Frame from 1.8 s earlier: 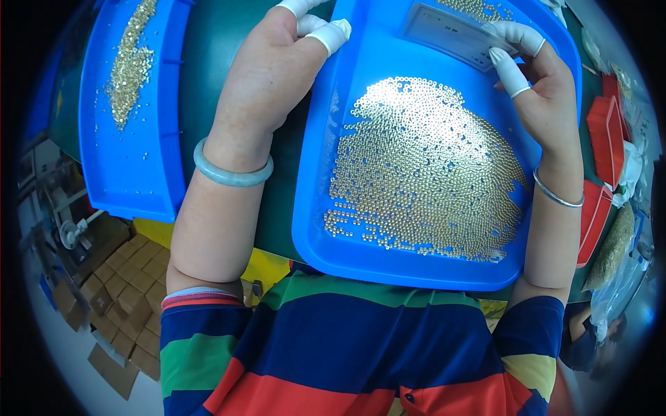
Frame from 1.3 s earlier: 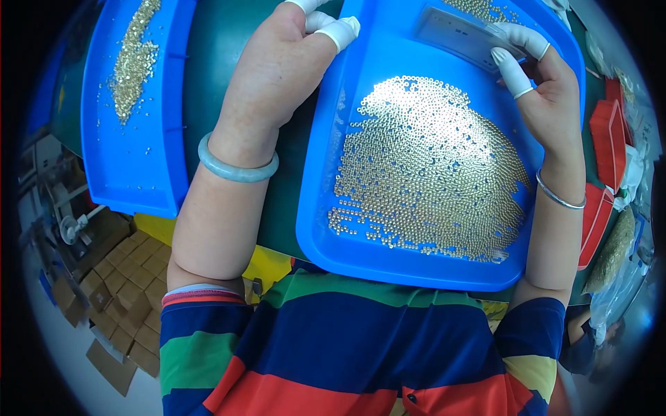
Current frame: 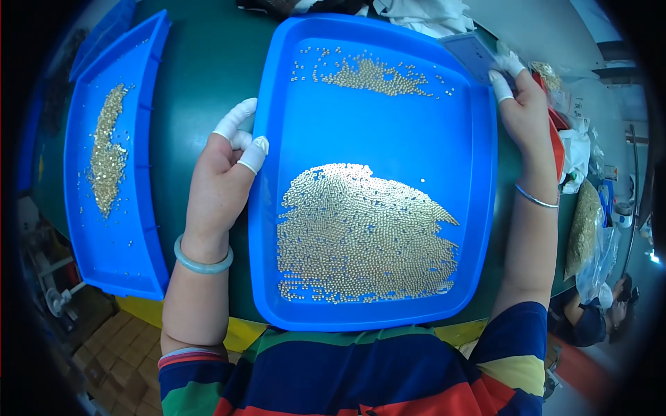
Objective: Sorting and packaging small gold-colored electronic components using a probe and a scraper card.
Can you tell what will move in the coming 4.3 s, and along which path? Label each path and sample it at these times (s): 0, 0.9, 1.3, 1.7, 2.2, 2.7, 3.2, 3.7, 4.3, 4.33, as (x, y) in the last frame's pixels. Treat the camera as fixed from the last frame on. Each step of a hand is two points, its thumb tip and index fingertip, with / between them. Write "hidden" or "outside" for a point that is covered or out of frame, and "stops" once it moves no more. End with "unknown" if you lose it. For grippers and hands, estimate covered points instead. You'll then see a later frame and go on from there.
plastic scraper card: (473, 57) (436, 84) (433, 118) (434, 166) (447, 169) (455, 163) (454, 176) (472, 146) stops
left hand: (265, 145)/(254, 108) (262, 140)/(253, 105) (262, 130)/(252, 99) (262, 130)/(253, 99) (269, 124)/(259, 91) stops
right hand: (491, 75)/(492, 58) (470, 90)/(455, 74) (476, 125)/(459, 109) (477, 170)/(461, 158) (475, 185)/(470, 168) (480, 182)/(475, 161) (477, 193)/(472, 172) (487, 167)/(490, 147) stops

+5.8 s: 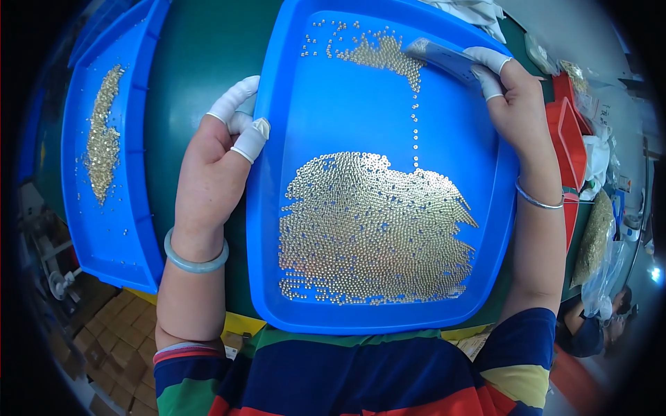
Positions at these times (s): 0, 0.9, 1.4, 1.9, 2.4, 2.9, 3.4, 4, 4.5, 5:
large blue tray of gold components: (385, 161) (389, 158) (389, 155) (390, 155) (390, 156) (382, 161) (377, 158) (372, 161) (367, 160) (372, 154)
plastic scraper card: (447, 62) (440, 149) (439, 144) (442, 149) (445, 144) (468, 93) (428, 53) (375, 64) (378, 110) (378, 126)
right hand: (481, 70)/(473, 51) (481, 153)/(470, 138) (481, 152)/(472, 135) (480, 157)/(471, 140) (480, 159)/(473, 139) (496, 107)/(490, 84) (457, 56)/(449, 39) (418, 59)/(399, 42) (429, 104)/(407, 88) (428, 121)/(409, 105)

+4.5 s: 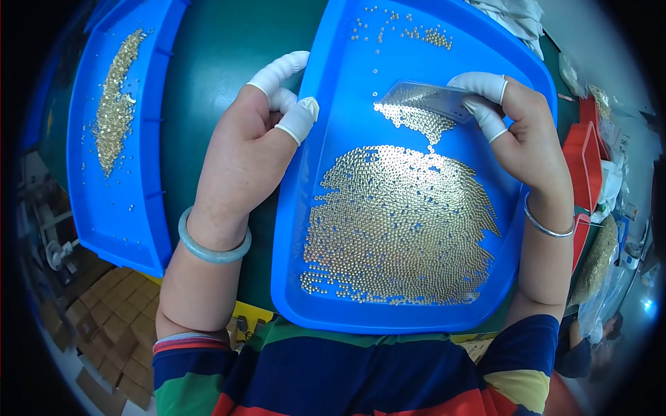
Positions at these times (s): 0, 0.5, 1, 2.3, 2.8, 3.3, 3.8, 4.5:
plastic scraper card: (427, 102) (427, 118) (445, 101) (466, 60) (490, 45) (425, 6) (394, 25) (424, 16)
right hand: (477, 105)/(459, 85) (475, 121)/(461, 102) (482, 109)/(473, 90) (499, 78)/(495, 54) (519, 59)/(516, 43) (464, 18)/outside (440, 17)/(413, 5) (468, 27)/(448, 11)

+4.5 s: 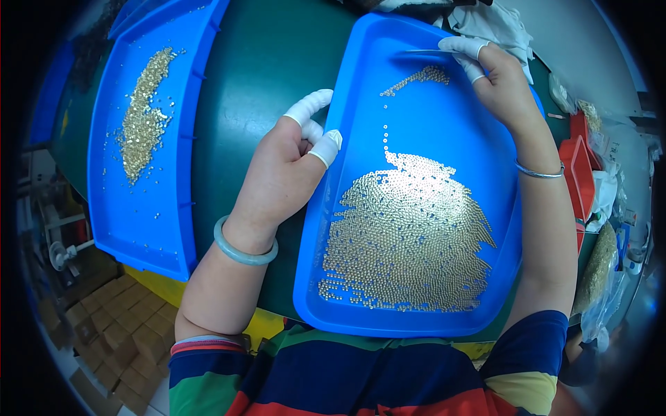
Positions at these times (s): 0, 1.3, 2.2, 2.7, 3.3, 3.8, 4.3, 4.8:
large blue tray of gold components: (420, 170) (423, 167) (426, 165) (426, 167) (436, 175) stops
plastic scraper card: (429, 55) (426, 129) (459, 127) (461, 145) (560, 222) (570, 216) (564, 227) (531, 280)
left hand: (332, 139)/(326, 101) (336, 135)/(330, 97) (338, 128)/(329, 91) (337, 126)/(326, 91) (354, 132)/(344, 95) (342, 117)/(332, 86) (338, 117)/(328, 84) (338, 113)/(329, 80)
right hand: (465, 64)/(449, 50) (476, 125)/(445, 113) (495, 140)/(484, 119) (490, 164)/(483, 140) (556, 247)/(564, 228) (565, 237)/(580, 224) (564, 249)/(590, 234) (529, 298)/(536, 281)

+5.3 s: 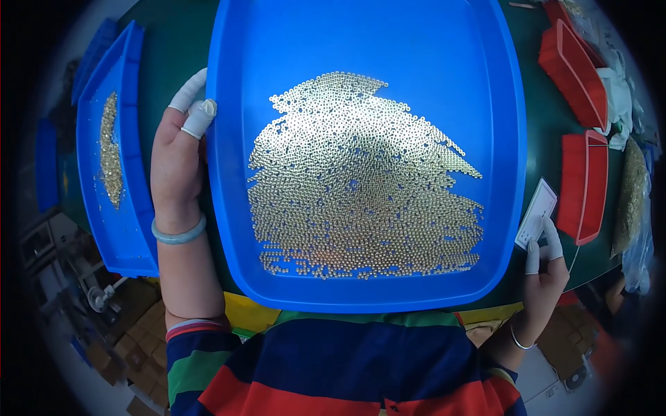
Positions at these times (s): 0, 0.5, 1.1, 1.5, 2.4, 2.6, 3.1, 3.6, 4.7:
large blue tray of gold components: (364, 125) (372, 119) (376, 112) (366, 118) (382, 122) (379, 121) (370, 128) (370, 118) hidden
thin metal probe: hidden hidden hidden hidden (619, 161) (619, 161) (602, 142) (615, 149) (490, 145)
right hand: (531, 246)/(544, 220) (528, 241)/(539, 220) (531, 240)/(538, 219) (527, 243)/(539, 221) (543, 266)/(558, 250) (609, 214)/(620, 196) (613, 119)/(604, 119) (624, 249)/(609, 211) (538, 206)/(518, 184)

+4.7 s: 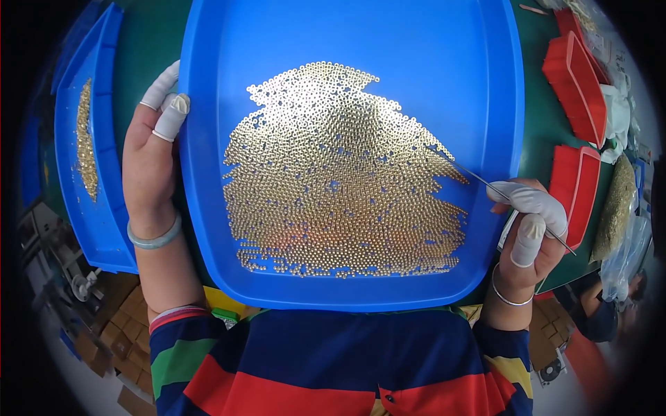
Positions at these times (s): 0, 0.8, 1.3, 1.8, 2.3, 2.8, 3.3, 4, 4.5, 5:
thin metal probe: (515, 204) (555, 233) (555, 215) (553, 193) (563, 192) hidden (628, 297) (628, 284) stops
right hand: (533, 228)/(515, 200) (531, 215)/(520, 202) (539, 197)/(528, 183) (548, 182)/(526, 165) (561, 180)/(537, 162) (632, 289)/(630, 271) (618, 279)/(627, 271) (616, 268)/(626, 263) stops

